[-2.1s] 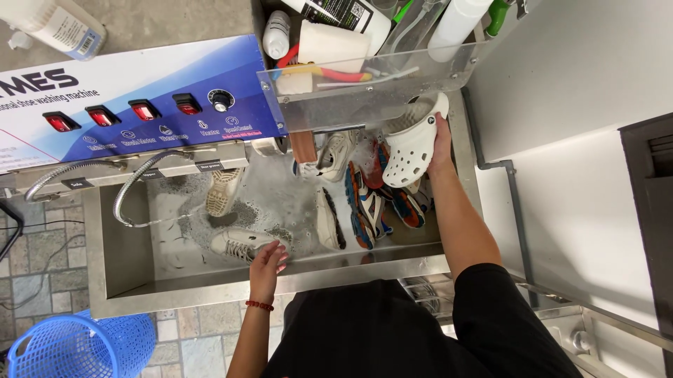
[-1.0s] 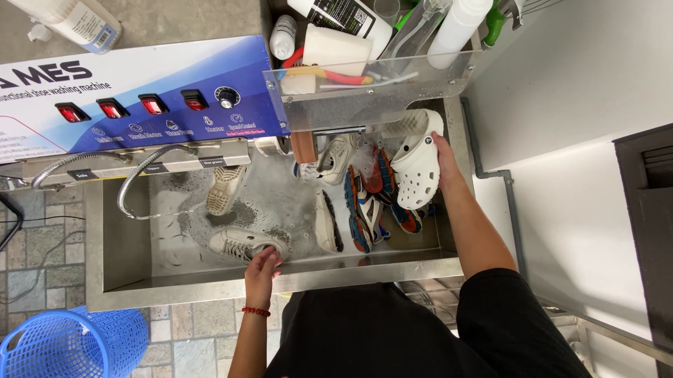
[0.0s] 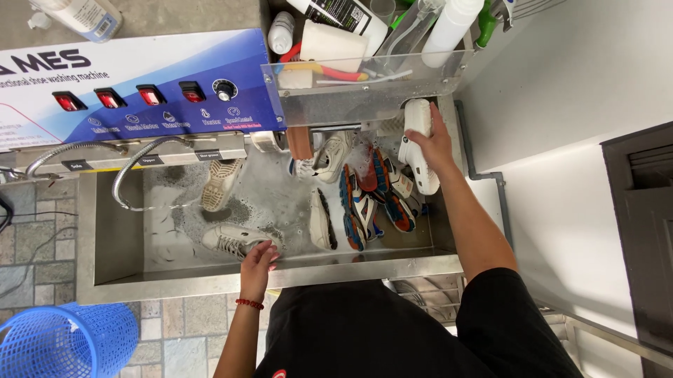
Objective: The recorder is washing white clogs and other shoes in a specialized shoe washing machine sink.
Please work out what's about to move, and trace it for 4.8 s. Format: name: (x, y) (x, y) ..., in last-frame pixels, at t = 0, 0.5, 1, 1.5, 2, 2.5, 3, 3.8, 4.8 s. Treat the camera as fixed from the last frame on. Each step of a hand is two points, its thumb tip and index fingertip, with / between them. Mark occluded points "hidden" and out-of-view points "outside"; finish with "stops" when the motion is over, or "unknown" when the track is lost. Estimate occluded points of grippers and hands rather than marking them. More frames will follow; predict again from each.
white clog: (419, 149) (413, 118) (426, 120) (428, 126) (415, 115) (380, 124) (402, 118) (419, 123) (380, 124)
left hand: (270, 250)/(272, 242) (265, 254)/(265, 246) (259, 264)/(259, 256) (394, 160)/(392, 115) (378, 135)/(367, 106) (346, 201)/(338, 179) (368, 141)/(366, 106) (377, 135)/(395, 102) (343, 132)/(353, 113)
right hand: (408, 133)/(432, 102) (394, 143)/(391, 109) (406, 141)/(407, 104) (407, 142)/(412, 97) (385, 141)/(390, 118) (349, 145)/(335, 106) (366, 141)/(357, 101) (383, 140)/(405, 97) (408, 105)/(416, 105)

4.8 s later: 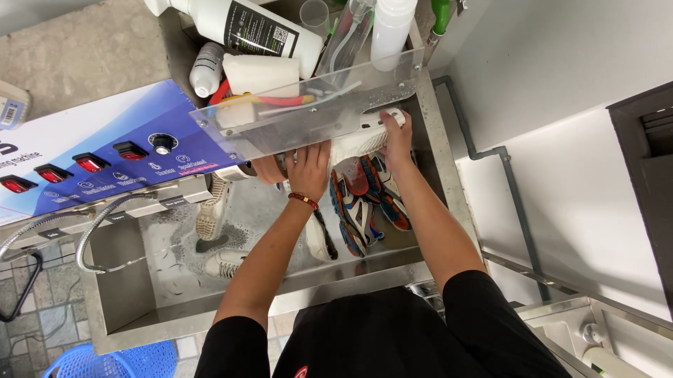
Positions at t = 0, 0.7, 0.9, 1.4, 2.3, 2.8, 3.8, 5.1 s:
white clog: (357, 140) (366, 135) (359, 137) (383, 123) (380, 120) (380, 120) (374, 116) (376, 111)
left hand: (320, 156)/(325, 136) (353, 151)/(366, 120) (354, 155)/(370, 122) (362, 147)/(360, 107) (383, 124)/(368, 107) (378, 122)/(363, 105) (375, 109)/(358, 101) (351, 114)/(348, 116)
right hand: (383, 114)/(396, 109) (391, 106)/(394, 110) (386, 105)/(391, 109) (386, 150)/(399, 99) (398, 108)/(401, 99) (405, 106)/(399, 96) (400, 91)/(395, 95) (414, 83)/(403, 78)

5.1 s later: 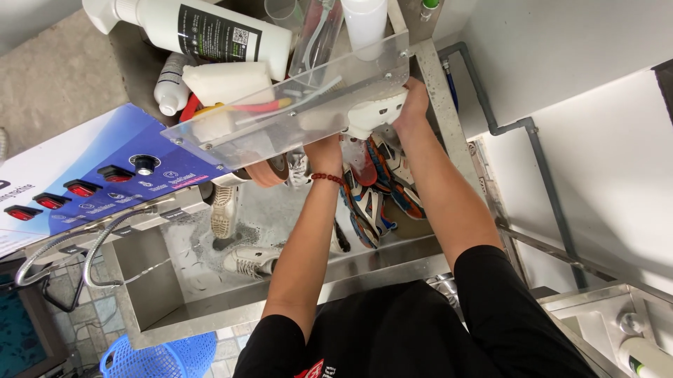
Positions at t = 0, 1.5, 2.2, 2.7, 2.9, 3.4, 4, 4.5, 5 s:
white clog: (363, 111) (353, 114) (360, 120) (348, 131) (348, 134) (390, 112) (429, 125) (430, 229) (395, 300)
left hand: (335, 119)/(332, 120) (324, 130)/(317, 129) (337, 145)/(333, 145) (331, 157)/(328, 154) (326, 155)/(324, 155) (346, 143)/(339, 141) (381, 164)/(360, 148) (362, 243)/(370, 211) (328, 272)/(339, 251)
right hand: (403, 76)/(391, 72) (414, 99)/(382, 82) (424, 97)/(391, 82) (405, 105)/(375, 93) (405, 110)/(380, 95) (443, 67)/(418, 58) (500, 110)/(461, 89) (479, 210)/(443, 190) (459, 273)/(434, 248)

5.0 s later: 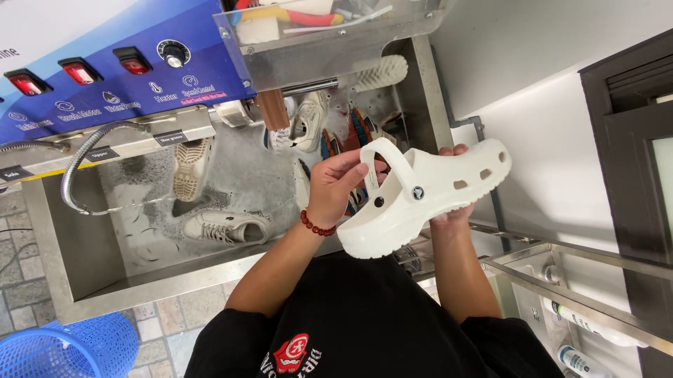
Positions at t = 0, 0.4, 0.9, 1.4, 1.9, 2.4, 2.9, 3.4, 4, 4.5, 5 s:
white clog: (424, 197) (418, 221) (375, 202) (354, 206) (350, 209) (359, 211) (391, 163) (414, 79) (366, 79) (363, 73) (360, 74)
left hand: (364, 165)/(374, 148) (348, 182)/(361, 167) (347, 195)/(340, 175) (323, 182)/(309, 163) (312, 197)/(302, 176) (323, 199)/(314, 176) (366, 135)/(369, 132) (322, 158)/(321, 152) (260, 221)/(262, 217) (239, 230)/(241, 226) (238, 225)/(239, 221)
right hand: (482, 170)/(458, 152) (481, 197)/(465, 168) (464, 166)/(406, 140) (400, 157)/(357, 145) (422, 163)/(370, 136) (434, 178)/(371, 131) (440, 135)/(400, 123) (453, 53)/(426, 52) (392, 55)/(382, 51) (390, 52)/(373, 54) (383, 51)/(399, 56)

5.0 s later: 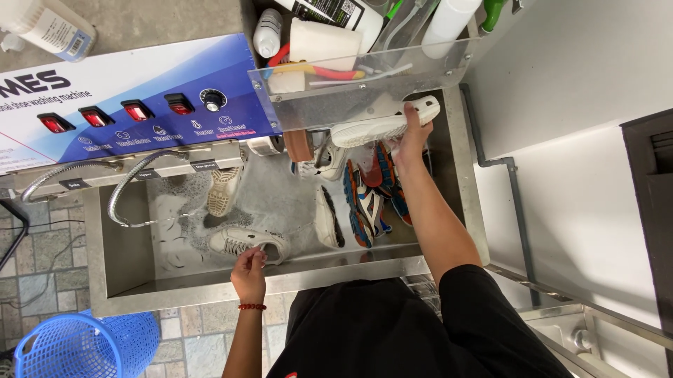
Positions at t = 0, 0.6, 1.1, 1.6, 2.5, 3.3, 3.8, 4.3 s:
left hand: (258, 252)/(259, 247) (260, 253)/(262, 249) (263, 254)/(264, 251) (276, 240)/(276, 236) (260, 250)/(260, 246) (267, 243)/(269, 238) stops
right hand: (408, 106)/(424, 108) (401, 98)/(420, 107) (414, 95)/(435, 97) (405, 108)/(413, 108) (409, 104)/(417, 100) (404, 110)/(415, 108) (432, 106)/(416, 94) (428, 106)/(404, 98)

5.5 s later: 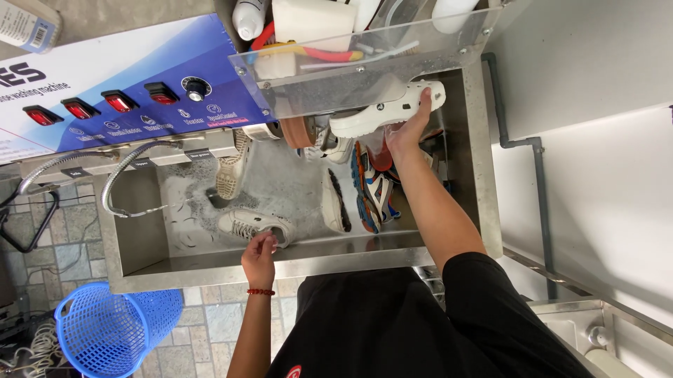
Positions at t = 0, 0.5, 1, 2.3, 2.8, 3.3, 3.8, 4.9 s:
white clog: (387, 109) (425, 98) (402, 104) (478, 62) (477, 87) (494, 78) (542, 137) (444, 138)
left hand: (268, 237)/(271, 233) (260, 240)/(263, 234) (268, 238)/(270, 233) (426, 102)/(421, 111) (400, 113)/(402, 109) (422, 111)/(424, 105) (456, 142)/(455, 98) (342, 168)/(341, 158)
right hand: (431, 89)/(409, 80) (462, 57)/(446, 47) (441, 72)/(428, 66) (470, 61)/(474, 47) (455, 98)/(455, 78) (467, 101)/(472, 79) (522, 166)/(548, 99) (462, 122)/(443, 113)

